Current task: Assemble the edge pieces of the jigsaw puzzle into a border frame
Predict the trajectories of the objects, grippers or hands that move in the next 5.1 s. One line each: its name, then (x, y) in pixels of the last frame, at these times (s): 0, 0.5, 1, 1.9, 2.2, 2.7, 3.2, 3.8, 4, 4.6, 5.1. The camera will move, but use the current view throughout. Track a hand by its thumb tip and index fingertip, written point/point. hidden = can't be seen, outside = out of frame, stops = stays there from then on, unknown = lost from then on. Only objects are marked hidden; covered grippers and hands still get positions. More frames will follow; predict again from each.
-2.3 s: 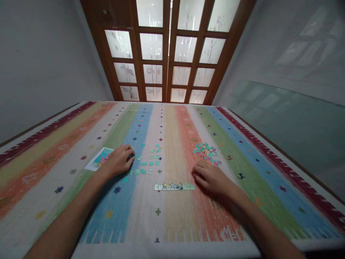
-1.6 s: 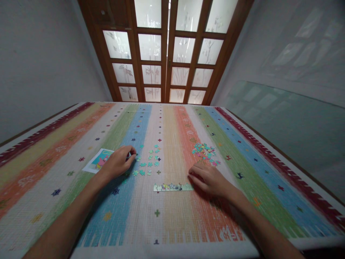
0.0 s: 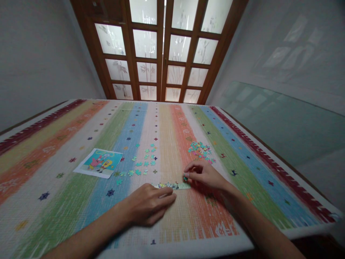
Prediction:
left hand: (165, 206)/(175, 203) (167, 209)/(177, 202) (167, 207)/(176, 203) (167, 208)/(175, 203) (167, 208)/(176, 203) (167, 208)/(176, 203) (167, 208)/(176, 203) (167, 208)/(175, 202) (166, 207)/(175, 203) (139, 155)/(139, 148) (141, 156)/(141, 148)
right hand: (184, 176)/(184, 176) (187, 178)/(184, 179) (186, 179)/(184, 180) (189, 191)/(188, 181) (189, 185)/(190, 184) (188, 181)/(188, 183) stops

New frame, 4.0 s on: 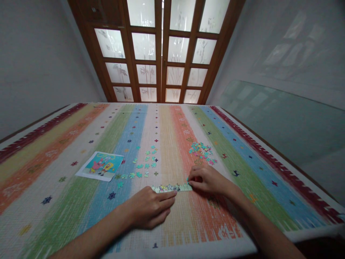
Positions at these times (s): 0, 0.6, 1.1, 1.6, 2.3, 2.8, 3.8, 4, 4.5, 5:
turquoise puzzle edge piece: (138, 147) hidden hidden hidden (131, 150) (148, 163) (155, 181) stops
left hand: (168, 210)/(177, 205) (139, 157)/(139, 150) (142, 158)/(141, 150) (136, 152)/(136, 149) (134, 149)/(132, 150) (146, 163)/(149, 163) (154, 180)/(155, 187) (153, 180)/(156, 186) (155, 182)/(156, 187) (155, 183)/(156, 187)

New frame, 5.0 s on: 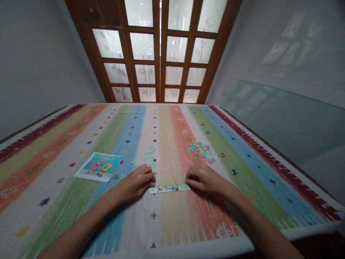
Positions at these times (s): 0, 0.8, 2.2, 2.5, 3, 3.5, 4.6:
left hand: (154, 183)/(154, 187) (151, 193)/(151, 184) stops
right hand: (186, 182)/(187, 184) (192, 190)/(189, 180) (195, 192)/(190, 185) stops

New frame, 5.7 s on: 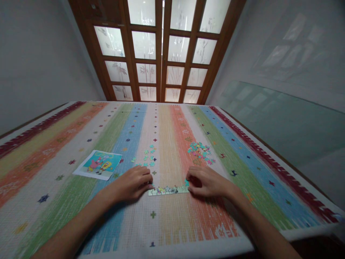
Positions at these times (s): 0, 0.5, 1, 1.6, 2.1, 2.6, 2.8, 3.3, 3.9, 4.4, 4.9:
turquoise puzzle edge piece: hidden hidden hidden (118, 184) (118, 184) (118, 184) (118, 184) (118, 184) (119, 183) (133, 183) hidden
left hand: (152, 186)/(148, 188) (140, 173)/(139, 172) (128, 175)/(132, 169) (118, 158)/(117, 159) (119, 168)/(121, 168) (129, 168)/(130, 167) (132, 169)/(132, 169) (109, 178)/(113, 178) (115, 187)/(111, 188) (129, 186)/(126, 186) (138, 174)/(132, 172)
right hand: (193, 188)/(190, 184) (190, 185)/(190, 185) (195, 182)/(191, 184) (195, 177)/(194, 182) (195, 181)/(190, 183) stops

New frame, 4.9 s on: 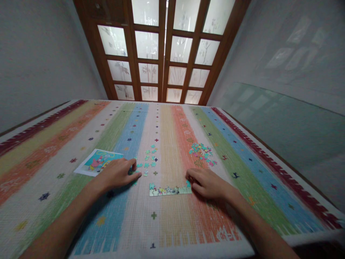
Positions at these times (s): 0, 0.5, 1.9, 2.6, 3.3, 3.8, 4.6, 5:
left hand: (139, 174)/(133, 172) (140, 175)/(136, 172) (152, 178)/(153, 180) (152, 178)/(153, 181) (153, 180)/(154, 173) (131, 157)/(121, 168) (126, 156)/(119, 164) (132, 163)/(129, 165)
right hand: (194, 184)/(191, 184) (194, 184)/(191, 184) (196, 185)/(192, 184) (189, 192)/(192, 185) (188, 193)/(192, 185) (185, 193)/(192, 186) (200, 178)/(200, 184) (201, 178)/(201, 185)

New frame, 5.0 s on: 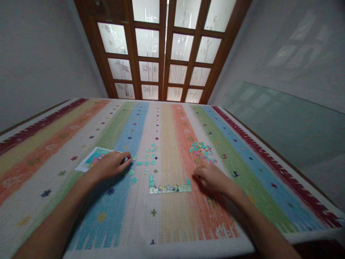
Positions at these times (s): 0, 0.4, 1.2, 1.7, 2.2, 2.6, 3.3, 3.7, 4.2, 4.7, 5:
turquoise puzzle edge piece: (134, 180) (134, 180) (134, 180) (134, 180) (132, 182) (145, 185) (171, 191) (187, 169) (186, 176) stops
left hand: (132, 161)/(130, 164) (132, 183)/(136, 179) (131, 184)/(136, 182) (130, 186)/(136, 181) (128, 188)/(128, 186) (151, 190)/(144, 185) (170, 195)/(161, 194) (141, 164)/(136, 169) (137, 164)/(136, 163) stops
right hand: (201, 177)/(201, 184) (200, 177)/(201, 184) (202, 178)/(201, 185) (202, 180)/(199, 186) (201, 179)/(200, 185) (194, 184)/(188, 188) (172, 194)/(174, 198) (186, 169)/(187, 172) (188, 175)/(186, 177) stops

